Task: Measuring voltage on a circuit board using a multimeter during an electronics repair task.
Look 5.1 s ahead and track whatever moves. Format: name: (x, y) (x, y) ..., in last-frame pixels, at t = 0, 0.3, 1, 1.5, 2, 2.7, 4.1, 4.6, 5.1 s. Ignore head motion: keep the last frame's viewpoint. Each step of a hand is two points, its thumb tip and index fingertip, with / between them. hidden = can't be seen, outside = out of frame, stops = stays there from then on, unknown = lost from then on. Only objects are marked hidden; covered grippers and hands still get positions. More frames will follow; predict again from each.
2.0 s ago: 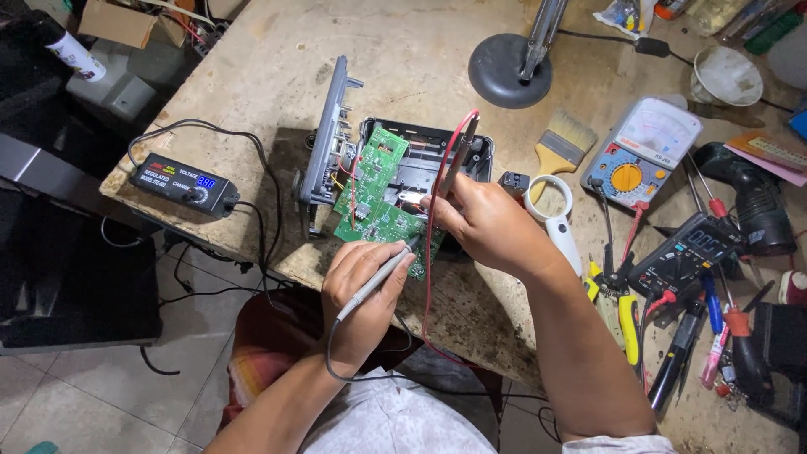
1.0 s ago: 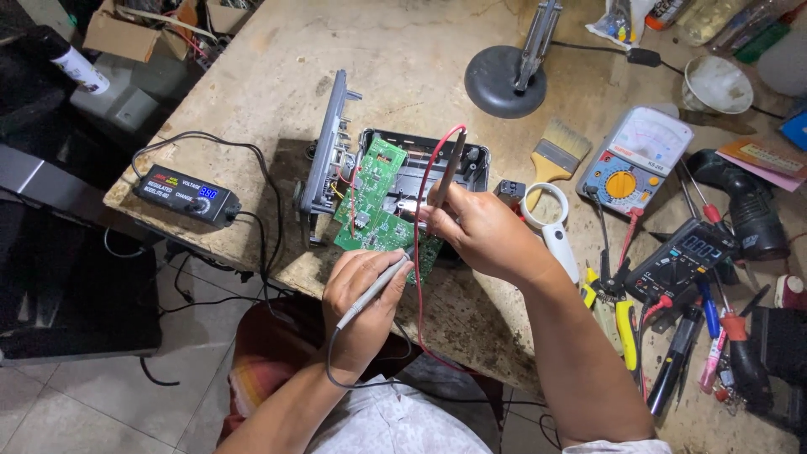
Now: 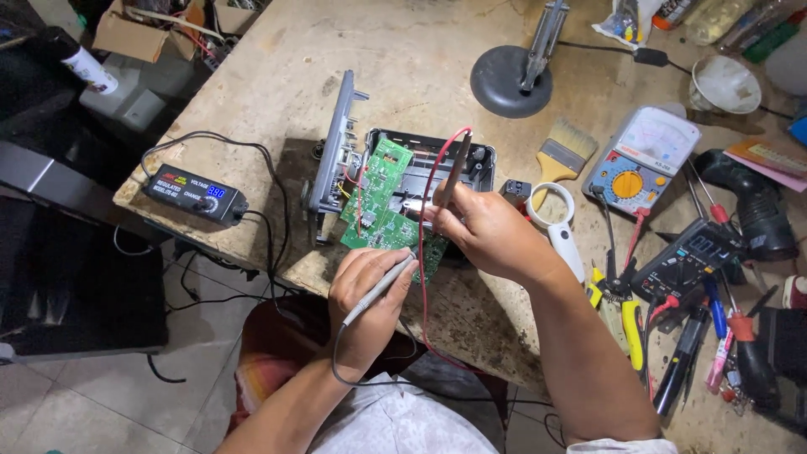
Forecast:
grey multimeter probe with black lead: (378, 290) (379, 290) (378, 289) (374, 295) (320, 314) (323, 323) (416, 345) hidden hidden
grey multimeter probe with red lead: (453, 180) (449, 182) (450, 182) (475, 182) (653, 263) (513, 343) hidden hidden (547, 339)
left hand: (416, 259)/(409, 257) (418, 260)/(411, 258) (416, 260)/(409, 257) (410, 270)/(403, 260) (341, 294)/(332, 279) (345, 305)/(339, 288) (400, 354)/(401, 341) (329, 289)/(311, 262) (333, 302)/(322, 272)
right hand: (430, 209)/(436, 213) (433, 208)/(437, 213) (428, 208)/(435, 214) (446, 200)/(452, 213) (615, 211)/(619, 197) (497, 308)/(500, 296) unknown

